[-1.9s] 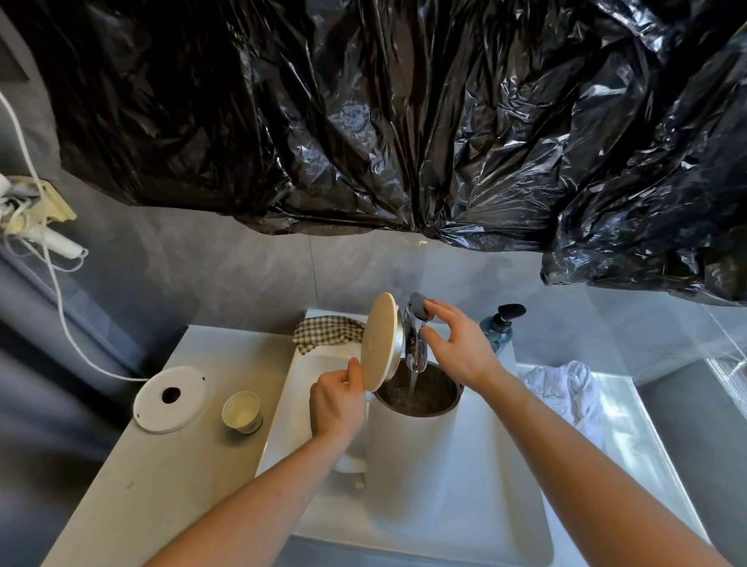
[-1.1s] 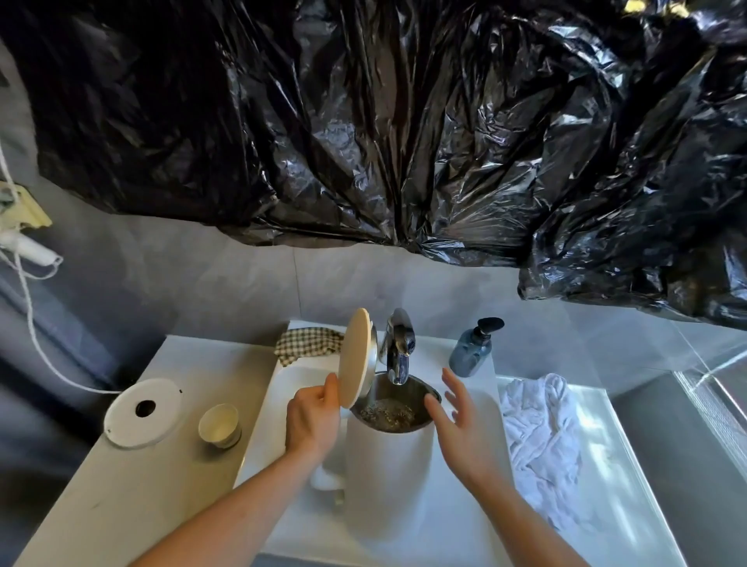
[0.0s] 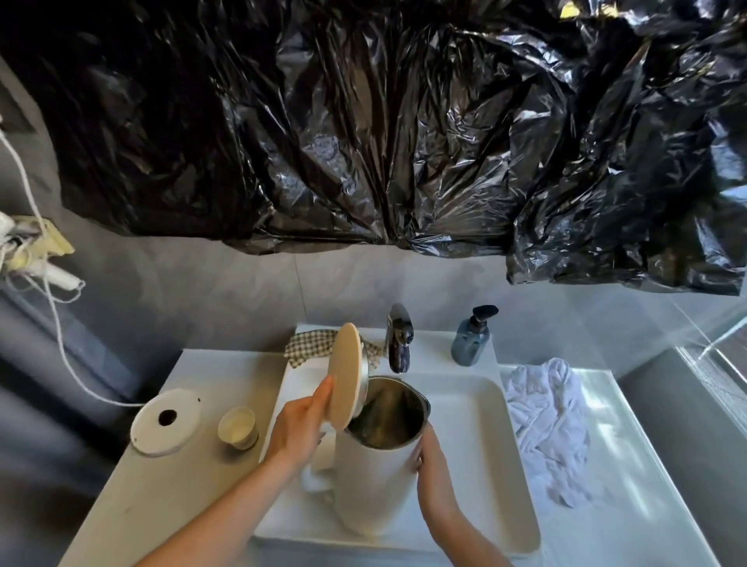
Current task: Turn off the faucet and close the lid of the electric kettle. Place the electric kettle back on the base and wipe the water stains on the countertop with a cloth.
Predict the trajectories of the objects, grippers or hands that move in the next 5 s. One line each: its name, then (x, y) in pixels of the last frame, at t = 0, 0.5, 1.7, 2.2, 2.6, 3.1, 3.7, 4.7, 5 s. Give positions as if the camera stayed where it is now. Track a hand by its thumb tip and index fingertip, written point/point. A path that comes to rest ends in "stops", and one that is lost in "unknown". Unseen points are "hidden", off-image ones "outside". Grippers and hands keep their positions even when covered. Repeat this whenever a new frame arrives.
white electric kettle: (376, 456) (364, 463) (361, 465) (307, 504) (217, 552) (75, 535) (41, 434) (101, 389) (102, 398)
left hand: (328, 375)/(336, 397) (328, 390)/(329, 422) (334, 434)/(326, 474) (265, 477)/(250, 528) (162, 534)/outside (21, 522)/outside outside (70, 376)/(66, 413) (72, 389)/(63, 427)
right hand: (423, 421)/(396, 416) (415, 432)/(387, 421) (402, 431)/(397, 410) (352, 448)/(340, 426) (270, 481)/(262, 451) (121, 482)/(135, 445) (154, 468)/(184, 431) (241, 508)/(268, 445) (244, 509)/(267, 445)

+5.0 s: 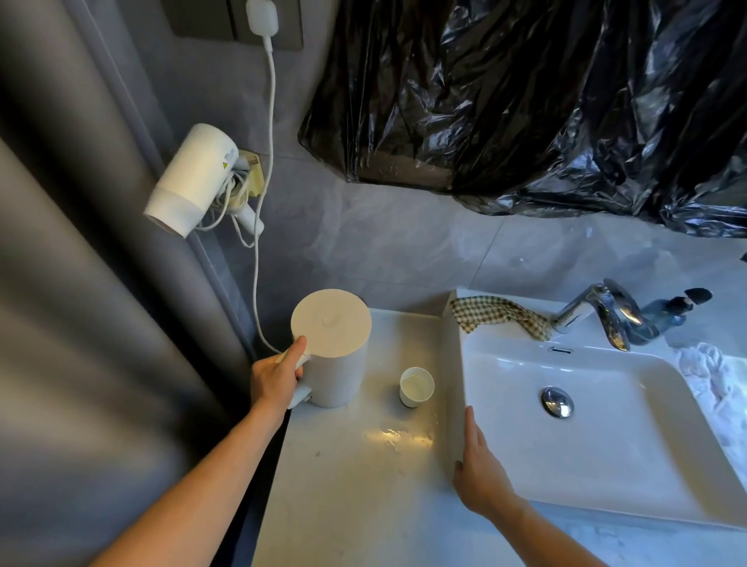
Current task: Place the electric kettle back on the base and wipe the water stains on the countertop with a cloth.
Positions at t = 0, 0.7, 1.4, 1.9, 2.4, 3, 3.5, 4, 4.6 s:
white electric kettle: (331, 351) (333, 349) (335, 342) (330, 343) (329, 344) (333, 341) (330, 342) (331, 341) (346, 337)
checkered cloth: (500, 312) (500, 312) (475, 316) (358, 362) (346, 368) (359, 367) (363, 358) (372, 342) (367, 358)
left hand: (303, 340)/(300, 376) (306, 339)/(301, 376) (304, 341)/(293, 379) (305, 336)/(300, 376) (305, 337)/(302, 373) (307, 333)/(288, 370) (279, 354)/(296, 332) (279, 318)/(299, 313) (348, 359)/(340, 284)
right hand: (467, 466)/(474, 408) (462, 398)/(486, 369) (483, 323)/(483, 317) (362, 358)/(348, 351) (364, 352)/(349, 353) (365, 362)/(353, 361) (365, 360)/(356, 348) (368, 353)/(355, 345) (365, 375)/(356, 376)

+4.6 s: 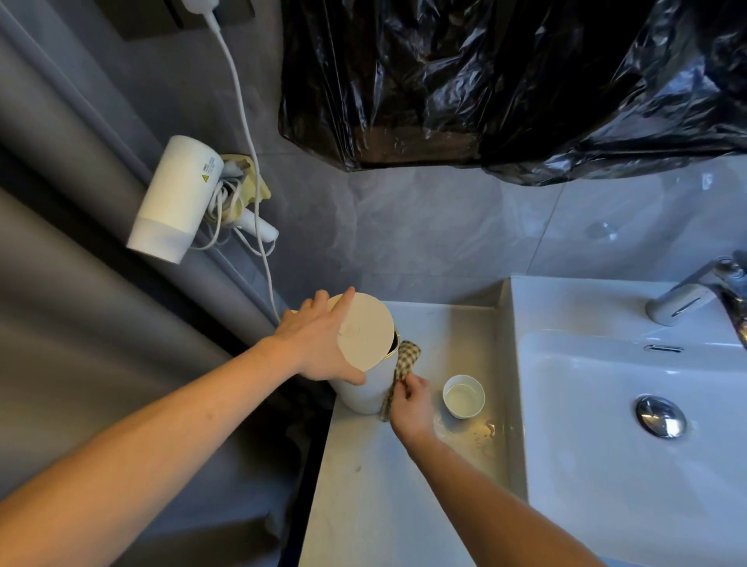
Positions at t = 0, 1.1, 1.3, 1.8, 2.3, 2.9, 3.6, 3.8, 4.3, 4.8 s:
checkered cloth: (402, 367) (401, 341) (394, 333) (398, 338) (403, 355) (393, 387) (384, 362) (392, 372) (383, 388) (375, 389)
left hand: (365, 382)/(356, 291) (325, 378)/(388, 296) (326, 376)/(390, 296) (337, 383)/(377, 289) (381, 375)/(345, 290) (373, 367)/(343, 288) (384, 337)/(317, 293) (384, 337)/(316, 293) (384, 337)/(317, 298) (383, 339)/(322, 300)
right hand: (400, 388)/(390, 388) (404, 347)/(390, 343) (399, 346)/(387, 328) (394, 358)/(385, 337) (401, 384)/(385, 357) (392, 396)/(379, 381) (381, 371)/(403, 337) (384, 374)/(394, 363) (380, 388)/(384, 377) (387, 380)/(368, 375)

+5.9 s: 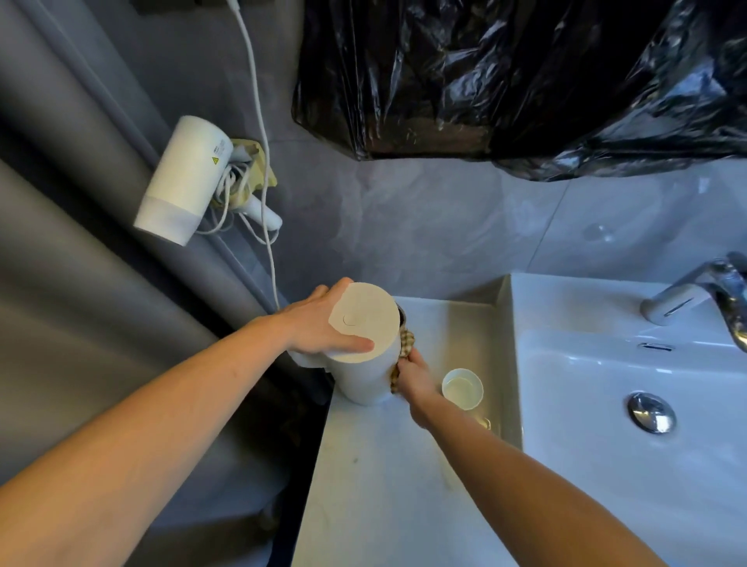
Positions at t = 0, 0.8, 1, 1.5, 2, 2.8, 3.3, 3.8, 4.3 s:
checkered cloth: (403, 353) (395, 312) (404, 354) (404, 371) (434, 400) (543, 479) (597, 424) (613, 313) (590, 299)
left hand: (374, 347)/(357, 291) (365, 376)/(372, 287) (358, 379)/(377, 288) (373, 364)/(378, 275) (405, 348)/(347, 274) (528, 461)/(533, 439) (537, 360)/(545, 365) (558, 298)/(567, 303) (566, 340)/(567, 308)
right hand: (403, 360)/(392, 342) (403, 328)/(383, 318) (404, 357)/(387, 353) (407, 375)/(389, 362) (449, 401)/(431, 374) (548, 456)/(562, 423) (657, 451)/(649, 441) (674, 314)/(654, 304) (622, 342)/(612, 307)

